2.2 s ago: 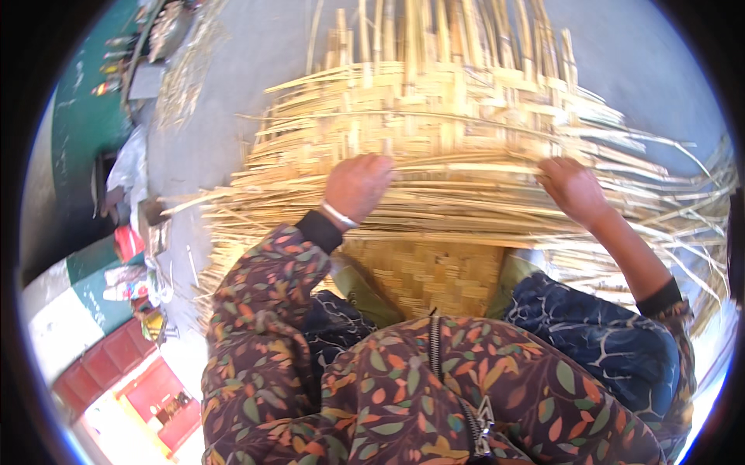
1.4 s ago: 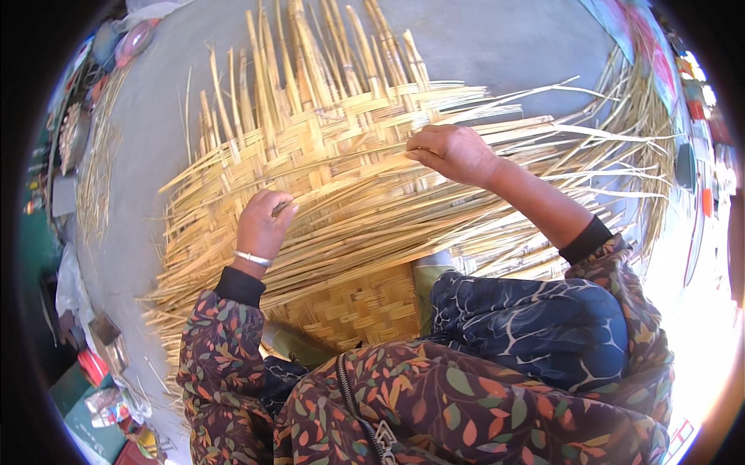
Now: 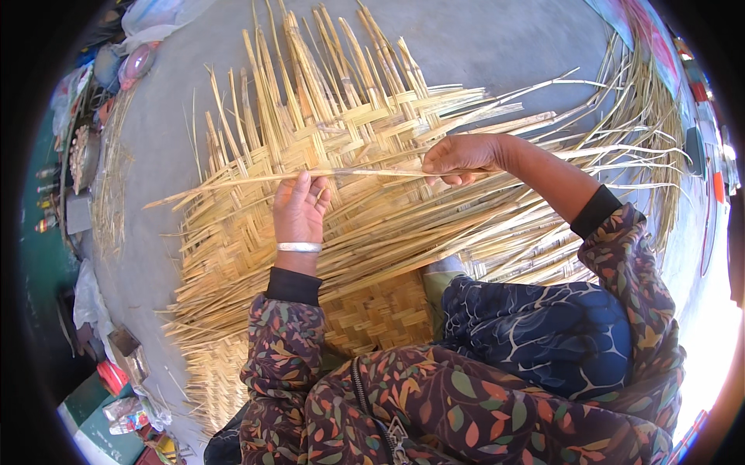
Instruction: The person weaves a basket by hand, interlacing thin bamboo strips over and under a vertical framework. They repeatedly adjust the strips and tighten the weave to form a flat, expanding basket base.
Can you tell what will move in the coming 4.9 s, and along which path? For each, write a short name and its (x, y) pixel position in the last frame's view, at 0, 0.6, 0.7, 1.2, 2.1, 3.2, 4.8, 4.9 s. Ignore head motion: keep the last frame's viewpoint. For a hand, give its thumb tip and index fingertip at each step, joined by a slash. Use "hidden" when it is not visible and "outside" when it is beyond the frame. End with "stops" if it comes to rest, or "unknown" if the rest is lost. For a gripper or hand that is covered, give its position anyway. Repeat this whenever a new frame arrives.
long flattened bamboo strip: (390, 173) (377, 169) (380, 170) (387, 178) (412, 202) (417, 186) (411, 190) (412, 190)
left hand: (303, 176)/(304, 173) (344, 173)/(347, 172) (348, 173)/(349, 176) (353, 173)/(355, 178) (405, 191)/(403, 201) (330, 169)/(326, 169) (307, 174)/(305, 179) (308, 175)/(306, 181)
right hand: (428, 173)/(435, 183) (388, 169)/(397, 171) (391, 170)/(400, 170) (401, 181)/(404, 174) (431, 203)/(439, 198) (438, 186)/(448, 186) (444, 190)/(463, 183) (445, 191)/(465, 185)

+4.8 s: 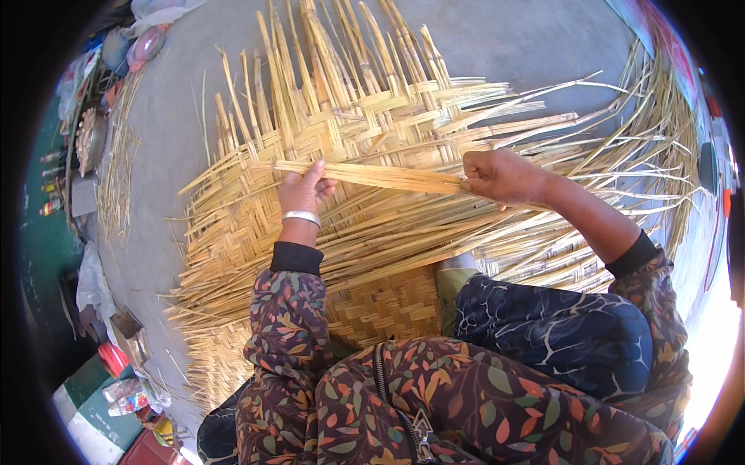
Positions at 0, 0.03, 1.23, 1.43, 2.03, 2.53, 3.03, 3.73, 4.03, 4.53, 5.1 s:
long flattened bamboo strip: (431, 183) (431, 183) (463, 195) (468, 198) (480, 201) (484, 194) (481, 201) (475, 196) (464, 212) (488, 205) (486, 210)
left hand: (323, 160)/(319, 165) (323, 160)/(321, 166) (407, 164)/(406, 171) (394, 162)/(390, 167) (406, 165)/(408, 162) (390, 155)/(397, 150) (416, 168)/(416, 148) (403, 152)/(410, 136) (320, 131)/(354, 127) (395, 155)/(407, 160) (405, 160)/(396, 155)
right hand: (465, 186)/(485, 180) (466, 187)/(486, 182) (435, 182)/(441, 194) (436, 185)/(441, 195) (422, 171)/(430, 185) (424, 157)/(428, 174) (442, 171)/(443, 191) (449, 170)/(447, 191) (444, 189)/(447, 210) (425, 168)/(436, 186) (426, 183)/(430, 186)

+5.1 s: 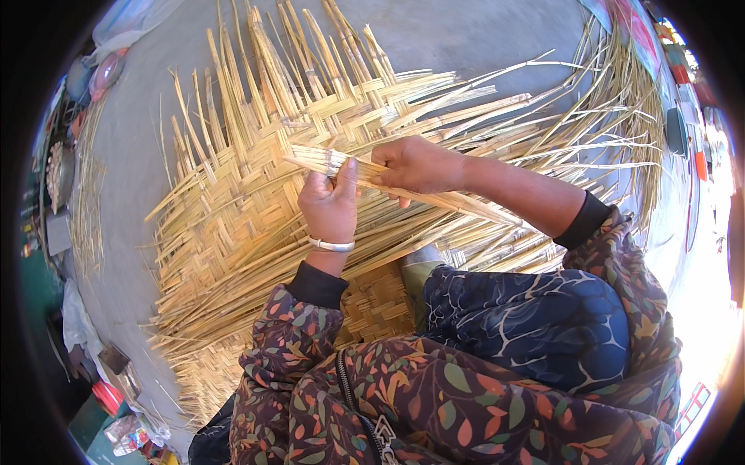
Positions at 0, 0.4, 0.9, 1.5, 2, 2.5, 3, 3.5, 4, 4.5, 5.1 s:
long flattened bamboo strip: (440, 200) (427, 192) (383, 187) (358, 178) (348, 176) (358, 182) (356, 173) (360, 156) (357, 111) (304, 121) (314, 76)
left hand: (351, 161)/(343, 157) (322, 157)/(322, 156) (220, 168)/(224, 169) (377, 178)/(374, 173) (364, 170)/(358, 173) (335, 163)/(332, 168) (287, 154)/(288, 160) (265, 167)/(266, 171) (277, 156)/(279, 158) (282, 130)/(285, 130) (239, 128)/(233, 129)
right hand: (375, 181)/(380, 184) (389, 185)/(400, 183) (421, 199)/(427, 188) (402, 197)/(409, 188) (387, 197)/(402, 189) (398, 198)/(402, 193) (411, 190)/(420, 185) (422, 149)/(436, 141) (411, 84)/(416, 79) (316, 115)/(331, 118) (327, 82)/(328, 91)

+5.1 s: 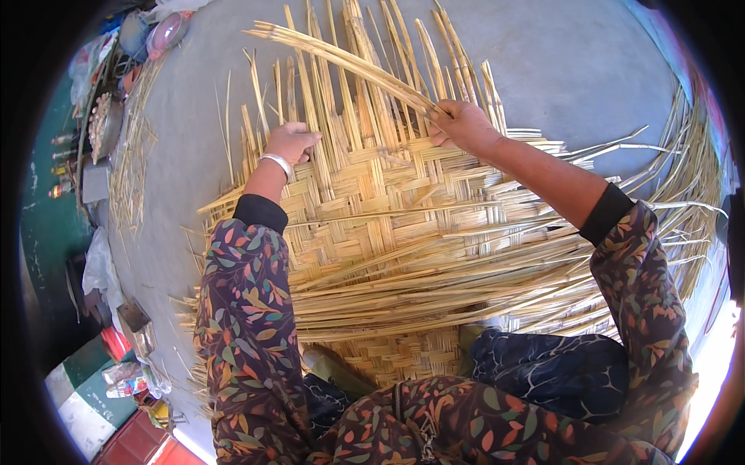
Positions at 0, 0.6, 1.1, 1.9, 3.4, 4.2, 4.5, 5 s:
long flattened bamboo strip: (417, 101) (420, 106) (419, 104) (425, 106) (403, 84) (398, 86) (383, 94) (388, 84)
left hand: (320, 135)/(312, 132) (318, 140)/(308, 137) (315, 129)/(311, 131) (323, 130)/(316, 118) (357, 91)/(351, 94) (365, 98)/(363, 85) (361, 73)/(350, 66) (361, 62)/(362, 63)
right hand: (431, 114)/(429, 122) (433, 118)/(430, 125) (435, 118)/(432, 125) (436, 117)/(432, 125) (408, 97)/(398, 105) (400, 100)/(395, 108) (389, 108)/(388, 118) (394, 99)/(392, 109)

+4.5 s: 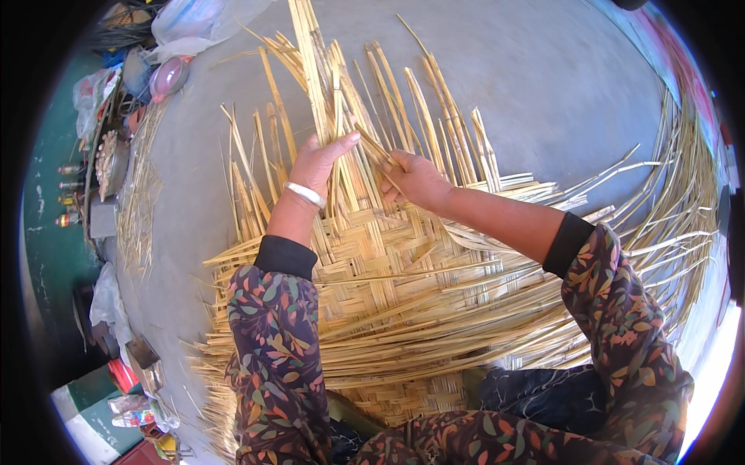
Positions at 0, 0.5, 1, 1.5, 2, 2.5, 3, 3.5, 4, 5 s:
long flattened bamboo strip: (378, 152) (383, 143) (372, 135) (386, 174) (391, 188) (403, 183) stops
left hand: (355, 136)/(345, 127) (354, 126)/(356, 124) (335, 123)/(346, 123) (276, 191)/(275, 183) (286, 222)/(284, 215) (268, 238)/(264, 234) (295, 209)/(292, 203) (306, 204)/(306, 202) (296, 210)/(301, 200) (281, 227)/(282, 223)
right hand: (385, 167)/(384, 175) (389, 158)/(387, 167) (376, 141)/(374, 150) (395, 177)/(404, 182) (406, 190)/(417, 188) (318, 228)/(316, 214) (314, 211)/(318, 207) (323, 200)/(327, 198) (314, 212)/(321, 207) (339, 217)/(326, 215)

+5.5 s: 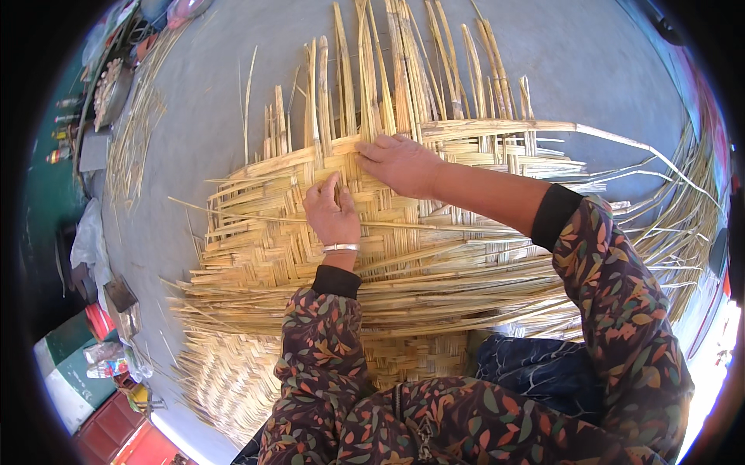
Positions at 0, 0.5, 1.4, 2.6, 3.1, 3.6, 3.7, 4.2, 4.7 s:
long flattened bamboo strip: (435, 131) (435, 129) (469, 125) (561, 125) (556, 135) (558, 142) (558, 145) (549, 142) (557, 143)
left hand: (346, 191)/(336, 176) (351, 189)/(342, 173) (309, 157)/(301, 153) (535, 117)/(518, 118) (537, 139)/(526, 130) (537, 143)/(527, 136) stops
right hand: (387, 175)/(362, 159) (442, 194)/(422, 181) (523, 115)/(516, 119) (581, 125)/(570, 128) (571, 128)/(558, 137) (572, 135)/(560, 143) (569, 136)/(557, 146) (555, 134)/(548, 141) (572, 131)/(562, 132)

